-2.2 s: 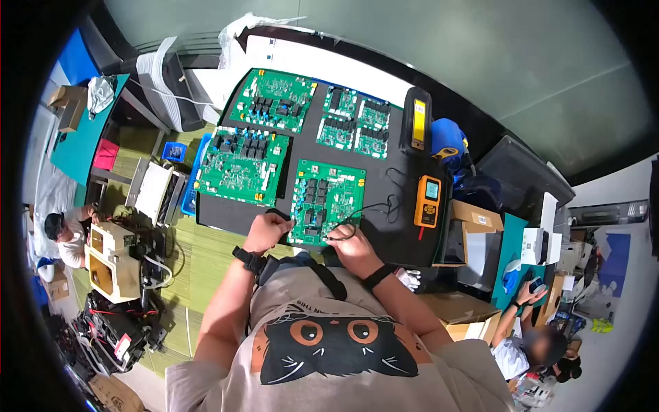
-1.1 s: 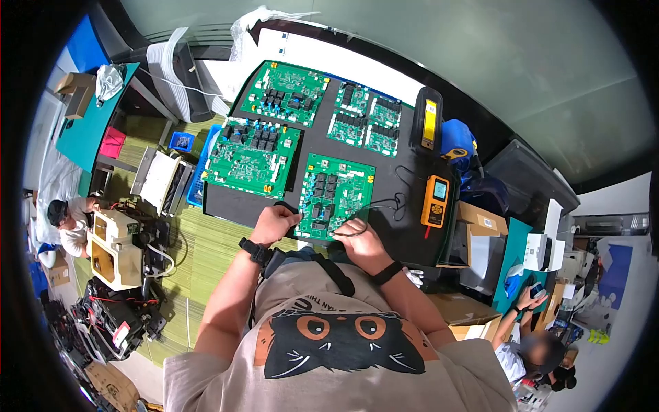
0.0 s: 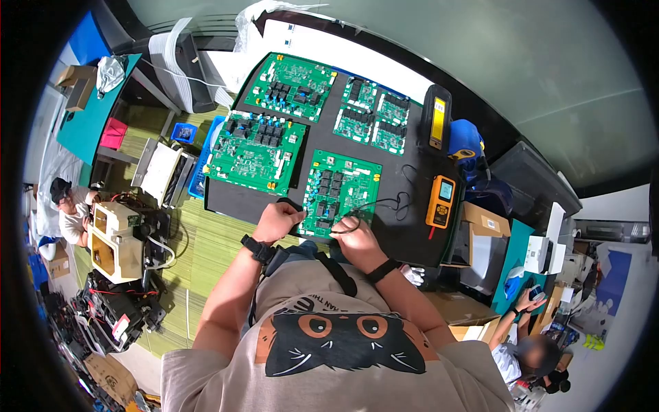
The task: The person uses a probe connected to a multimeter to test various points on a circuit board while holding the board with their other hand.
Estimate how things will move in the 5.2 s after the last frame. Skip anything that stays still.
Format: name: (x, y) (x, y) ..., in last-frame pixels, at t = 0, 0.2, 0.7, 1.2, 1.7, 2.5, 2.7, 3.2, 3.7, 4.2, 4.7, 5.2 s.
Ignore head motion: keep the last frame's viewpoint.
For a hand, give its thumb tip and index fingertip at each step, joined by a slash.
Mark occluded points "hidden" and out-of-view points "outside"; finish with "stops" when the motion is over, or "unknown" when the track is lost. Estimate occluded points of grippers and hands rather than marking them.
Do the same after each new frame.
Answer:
black wired test probe: (338, 232) (338, 232) (339, 233) (338, 231) (341, 233) (345, 233) (380, 224) (386, 224) (376, 220) (374, 218) stops
right hand: (337, 236)/(336, 235) (336, 236)/(336, 234) (336, 237)/(335, 235) (332, 239)/(336, 232) (336, 239)/(340, 233) (342, 237)/(345, 236) (376, 226)/(378, 224) (383, 227)/(383, 222) (373, 223)/(373, 219) (371, 222)/(370, 220) (368, 223)/(366, 222) (366, 223)/(366, 222)

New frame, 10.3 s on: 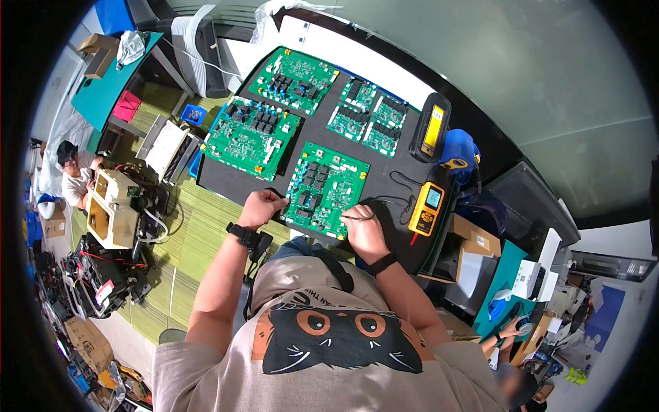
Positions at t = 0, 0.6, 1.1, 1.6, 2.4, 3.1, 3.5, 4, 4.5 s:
black wired test probe: (348, 217) (347, 233) stops
right hand: (346, 222)/(344, 221) (345, 238)/(342, 236) (343, 237)/(341, 234) (340, 236)/(342, 234) (338, 237)/(342, 231) (340, 236)/(346, 231) (342, 236)/(347, 234) (346, 238)/(346, 234) (339, 235)/(343, 228)

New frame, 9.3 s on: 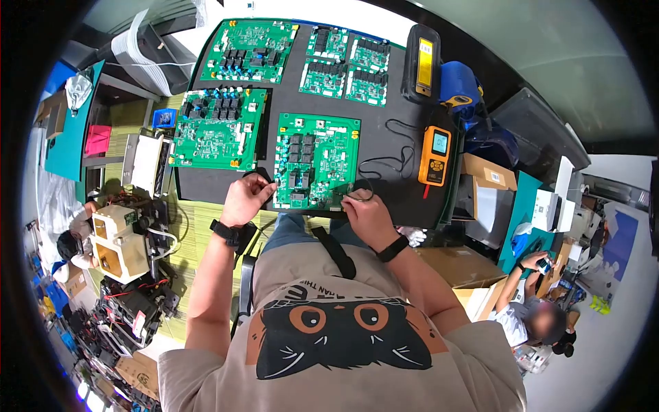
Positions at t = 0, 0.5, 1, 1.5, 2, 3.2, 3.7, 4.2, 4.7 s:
black wired test probe: (349, 197) (371, 177) (361, 179) (341, 150) (335, 137) stops
right hand: (343, 206)/(347, 204) (359, 179)/(367, 172) (355, 185)/(351, 179) (335, 157)/(334, 150) (332, 140)/(329, 136) (329, 147)/(325, 144) stops

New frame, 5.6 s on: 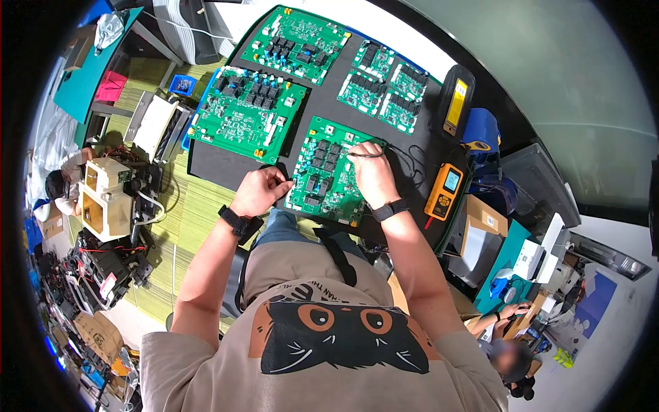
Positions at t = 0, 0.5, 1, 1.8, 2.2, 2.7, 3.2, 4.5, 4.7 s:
right hand: (353, 157)/(351, 154) (353, 157)/(351, 155) (346, 158)/(345, 154) (345, 162)/(342, 159) (343, 160)/(342, 155) (344, 160)/(343, 157) (342, 166)/(342, 162) stops

